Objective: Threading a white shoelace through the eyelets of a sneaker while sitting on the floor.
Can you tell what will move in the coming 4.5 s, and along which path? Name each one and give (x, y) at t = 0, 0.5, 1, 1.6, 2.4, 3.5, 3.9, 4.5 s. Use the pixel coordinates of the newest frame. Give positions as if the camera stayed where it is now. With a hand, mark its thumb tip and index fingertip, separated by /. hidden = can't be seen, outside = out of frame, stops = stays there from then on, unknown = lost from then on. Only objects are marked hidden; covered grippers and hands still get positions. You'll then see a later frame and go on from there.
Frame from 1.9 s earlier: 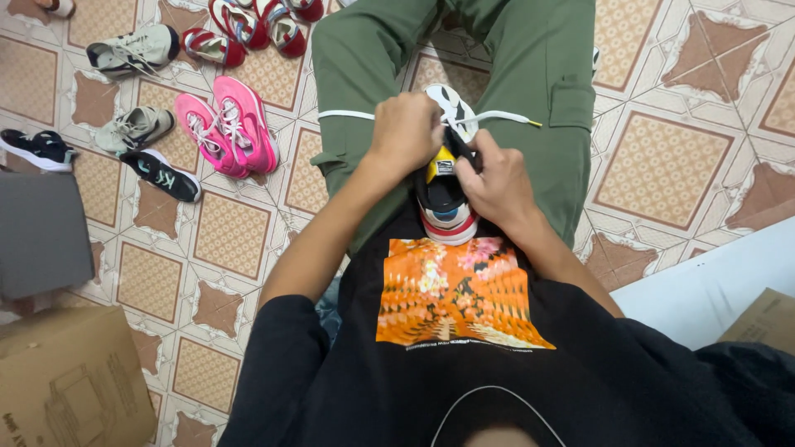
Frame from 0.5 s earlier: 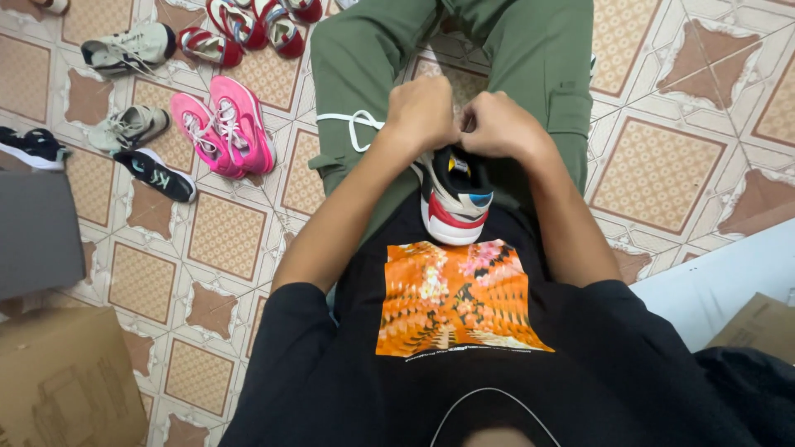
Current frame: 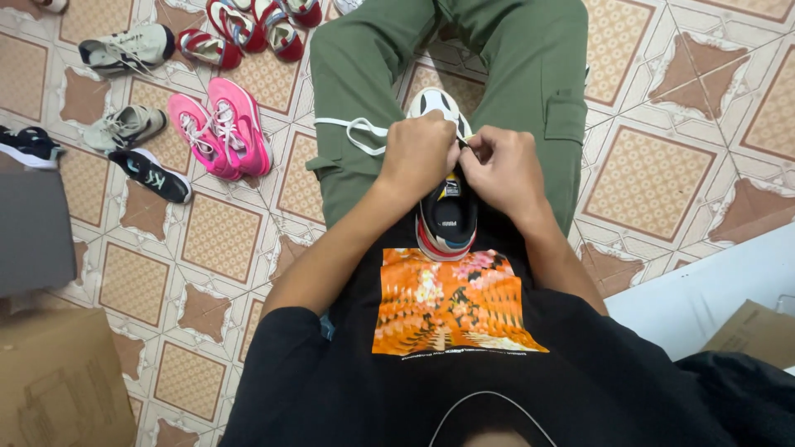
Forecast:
white shoelace: (376, 130) (387, 136) (396, 139) (386, 136) (422, 127) (430, 133) (428, 135) (459, 146)
left hand: (450, 144)/(442, 143) (456, 151)/(453, 156) (456, 150)/(455, 148) (437, 158)/(437, 153) (444, 154)/(410, 113) (418, 173)/(422, 146) (437, 184)/(439, 151) (421, 179)/(431, 152)
right hand: (467, 153)/(470, 153) (477, 164)/(481, 165) (476, 161)/(480, 162) (464, 153)/(473, 161) (467, 143)/(465, 124) (472, 135)/(475, 141) (455, 150)/(462, 150) (566, 160)/(559, 170)

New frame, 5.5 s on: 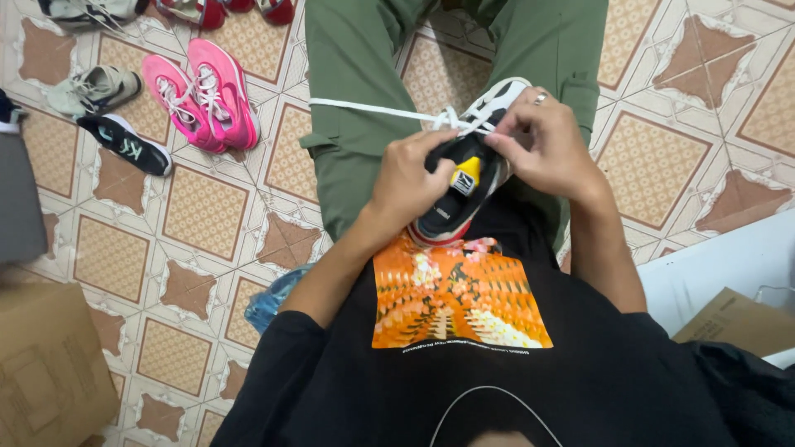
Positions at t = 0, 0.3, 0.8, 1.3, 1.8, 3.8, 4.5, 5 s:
white, black and red sneaker with yellow tongue: (470, 165) (438, 144) (477, 151) (451, 142) (457, 154) (462, 174) stops
white shoelace: (462, 124) (480, 115) (469, 118) (498, 127) (522, 135) (496, 150) (533, 165) (493, 90)
left hand: (442, 161)/(455, 135) (400, 146)/(402, 116) (459, 170)/(465, 134) (417, 144)/(426, 116) (423, 146)/(432, 121) outside outside (235, 95)/(225, 76)
right hand: (493, 142)/(504, 143) (639, 164)/(634, 164) (484, 134)/(496, 126) (558, 166)/(574, 172) (634, 202)/(640, 202) unknown

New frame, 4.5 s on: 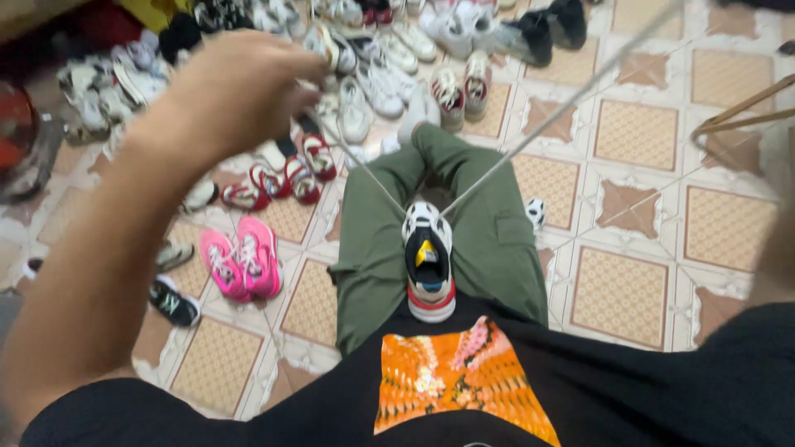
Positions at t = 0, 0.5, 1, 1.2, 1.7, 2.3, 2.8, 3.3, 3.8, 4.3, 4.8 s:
white, black and red sneaker with yellow tongue: (429, 260) (429, 260) (408, 235) (407, 236) (411, 244) (415, 243) (412, 247) (412, 245) (413, 245) (418, 240) (421, 241)
white shoelace: (441, 215) (442, 195) (405, 204) (403, 204) (396, 207) (395, 208) (407, 215) (415, 210) (415, 209) (421, 207) (425, 209)
left hand: (312, 99)/(305, 91) (257, 213)/(251, 202) (395, 196)/(385, 200) (392, 199)/(384, 208) (362, 203)/(361, 217) (308, 221)/(309, 233) (397, 216)/(380, 195) (411, 220)/(398, 194) (395, 207)/(392, 210) (390, 210)/(386, 214) (396, 207)/(395, 209)

